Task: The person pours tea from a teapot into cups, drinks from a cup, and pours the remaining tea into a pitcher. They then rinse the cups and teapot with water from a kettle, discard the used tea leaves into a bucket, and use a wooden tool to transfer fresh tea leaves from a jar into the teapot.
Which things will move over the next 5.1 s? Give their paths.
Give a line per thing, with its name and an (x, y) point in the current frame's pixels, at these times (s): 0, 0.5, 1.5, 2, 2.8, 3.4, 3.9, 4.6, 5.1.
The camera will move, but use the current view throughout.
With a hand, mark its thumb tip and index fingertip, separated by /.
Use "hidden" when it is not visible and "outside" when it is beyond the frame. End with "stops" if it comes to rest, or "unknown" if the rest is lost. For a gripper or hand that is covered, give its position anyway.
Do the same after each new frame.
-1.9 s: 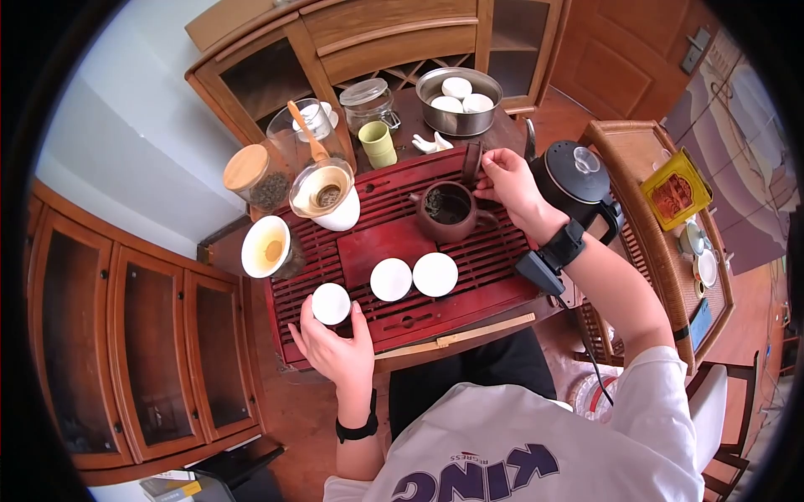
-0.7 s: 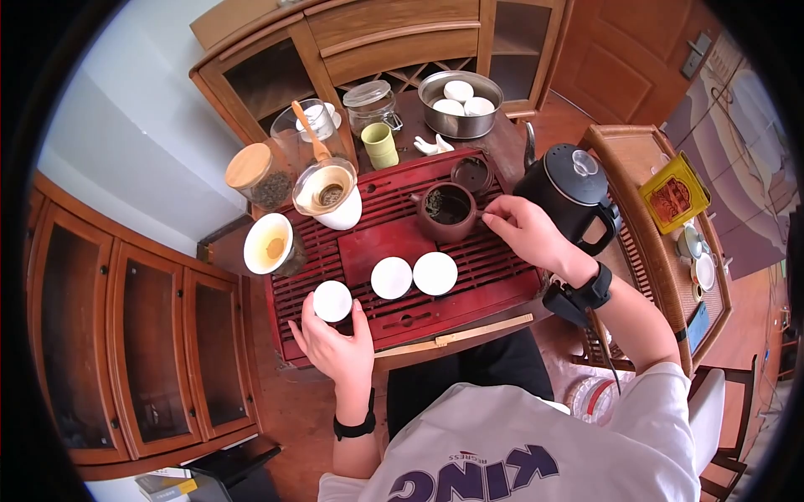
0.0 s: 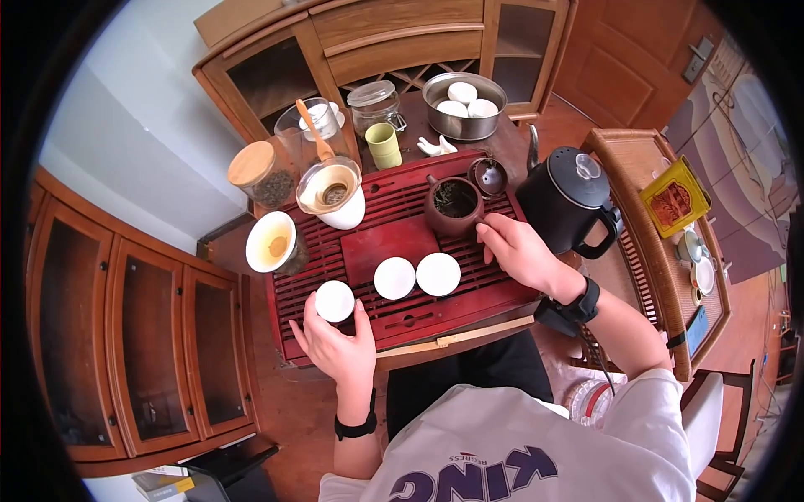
right hand: (478, 230)/(484, 242) (482, 238)/(486, 236) (502, 227)/(499, 194) (516, 200)/(509, 168) (312, 97)/(300, 94) (483, 215)/(495, 176) (476, 236)/(473, 248) (484, 260)/(485, 266) (485, 254)/(497, 261)

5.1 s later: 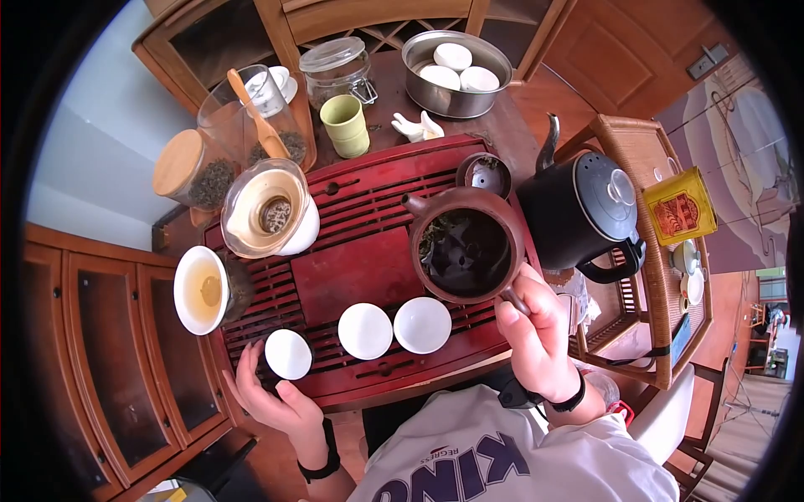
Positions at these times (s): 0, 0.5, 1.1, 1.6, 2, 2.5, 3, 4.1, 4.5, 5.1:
brown clay teapot: (465, 246) (460, 244) (439, 238) (428, 226) stops
black gooseneck kettle: (582, 211) (582, 211) (582, 211) (582, 211) (582, 211) (582, 211) (582, 211) (580, 211) (591, 219) (602, 235)
right hand: (489, 312)/(505, 320) (481, 302)/(504, 310) (485, 265)/(471, 290) (467, 257)/(461, 277) (474, 251)/(474, 255) (472, 261)/(475, 252) (645, 262)/(665, 248) (624, 237)/(619, 255) (641, 250)/(641, 259) (657, 267)/(665, 259)

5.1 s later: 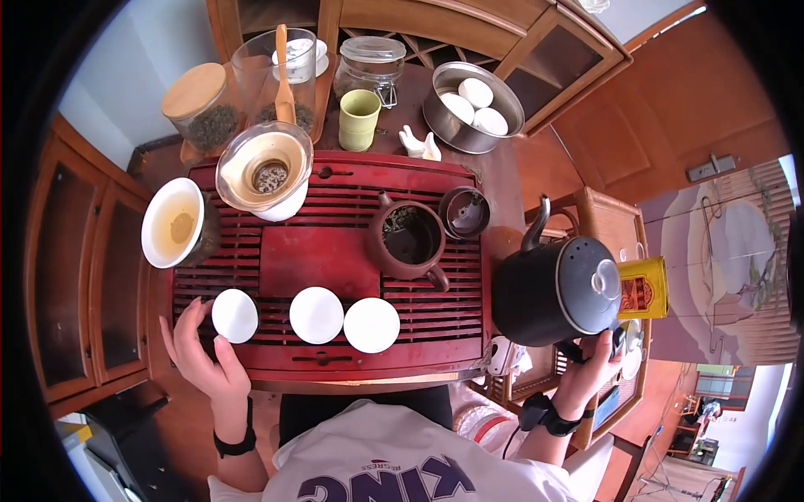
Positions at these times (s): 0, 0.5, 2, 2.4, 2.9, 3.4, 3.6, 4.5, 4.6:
black gooseneck kettle: (557, 291) (563, 311) (546, 293) (545, 298) (546, 286) (543, 294) (543, 291) (551, 293) (555, 294)
right hand: (601, 332)/(609, 327) (630, 356)/(639, 329) (620, 337)/(633, 312) (616, 342)/(631, 318) (617, 330)/(632, 304) (612, 338)/(630, 316) (615, 334)/(631, 314) (622, 337)/(632, 313) (626, 340)/(633, 313)

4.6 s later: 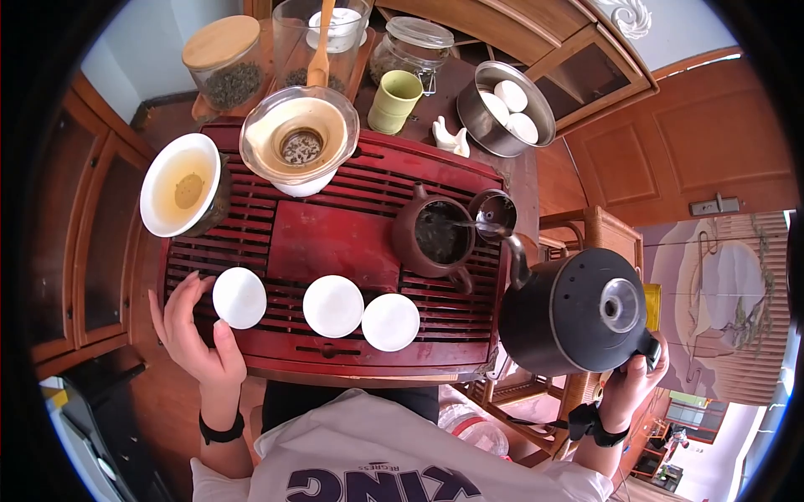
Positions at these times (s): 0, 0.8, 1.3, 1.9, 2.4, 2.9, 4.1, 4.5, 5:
brown clay teapot lid: (492, 213) (492, 213) (492, 213) (492, 213) (488, 222) (475, 206) hidden (443, 233) (443, 233)
black gooseneck kettle: (574, 311) (566, 296) (558, 280) stops
left hand: (217, 317)/(192, 277) (215, 315)/(196, 278) (211, 315)/(193, 278) (214, 315)/(192, 281) (214, 313)/(193, 285) (217, 313)/(193, 286) (219, 311)/(197, 287) (225, 320)/(200, 289) (232, 324)/(206, 285)
right hand: (632, 363)/(637, 338) (599, 335)/(585, 344) (583, 328)/(576, 326) (501, 176)/(511, 173) (463, 205)/(503, 205) (448, 217)/(490, 207) (405, 271)/(432, 198) (464, 192)/(480, 111) outside

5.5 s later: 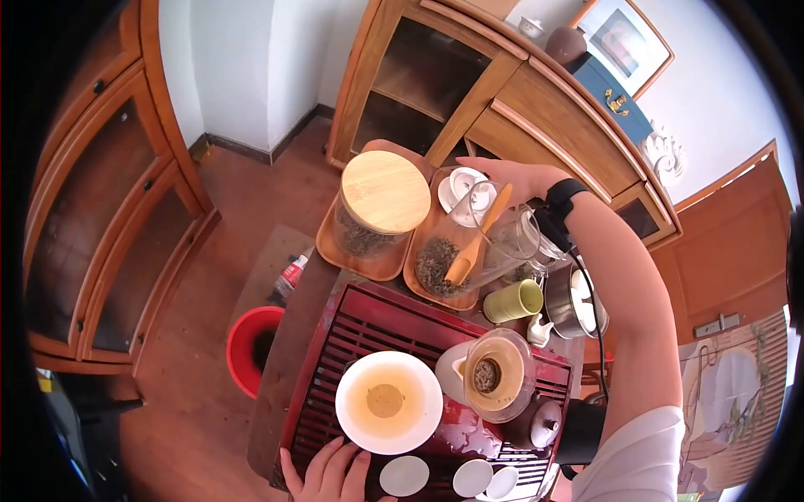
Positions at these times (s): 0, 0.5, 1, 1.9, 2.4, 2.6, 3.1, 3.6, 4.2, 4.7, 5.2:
white gaiwan bowl with saucer: (466, 197) (459, 199) (463, 199) (468, 205) (496, 154) (557, 149) (611, 465) (537, 492) (546, 500) (542, 491) (542, 491)
white porcelain gaiwan lid: (472, 192) (461, 194) (465, 192) (487, 165) (499, 149) (564, 144) (619, 468) (587, 485) (554, 499) (549, 490) (550, 489)
left hand: (398, 494)/(361, 448) (400, 489)/(359, 454) (406, 495)/(364, 460) (406, 492)/(363, 459) (403, 492)/(359, 452) (399, 487)/(357, 448) (385, 477)/(366, 447) (376, 466)/(364, 443) (372, 465)/(362, 441) (371, 465)/(361, 442) (396, 474)/(382, 457)
right hand: (489, 227)/(455, 161) (472, 231)/(442, 174) (468, 225)/(434, 171) (474, 221)/(438, 183) (513, 178)/(479, 132) (576, 176)/(544, 123) (617, 473)/(613, 448) outside/(530, 487) outside/(548, 485) outside/(556, 478) outside/(567, 484)

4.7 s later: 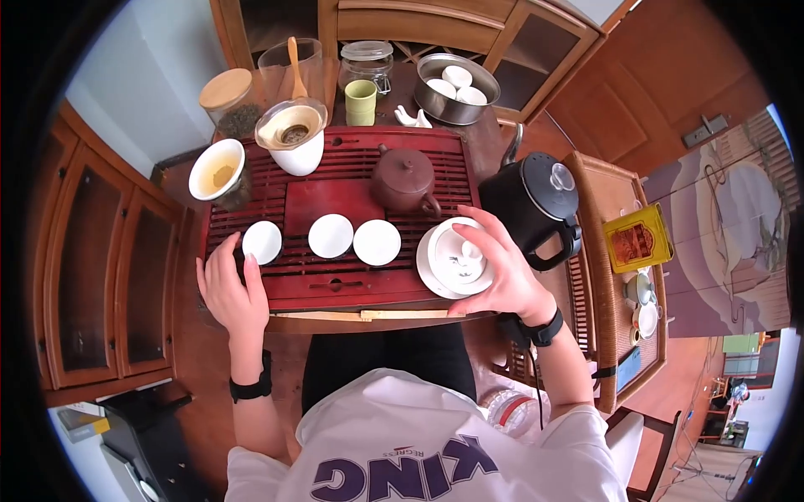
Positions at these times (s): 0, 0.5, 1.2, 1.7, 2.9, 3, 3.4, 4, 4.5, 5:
small white teacup: (261, 242) (261, 242) (290, 244) stops
left hand: (248, 254)/(236, 235) (276, 263)/(237, 230) (303, 260)/(273, 228) stops
right hand: (451, 308)/(453, 231) (441, 304)/(467, 230) (435, 294)/(462, 243) (438, 294)/(465, 245) (444, 291)/(481, 242) (441, 290)/(476, 242) (433, 292)/(461, 246) (456, 282)/(475, 230) (455, 266)/(470, 242) (466, 261)/(472, 240)

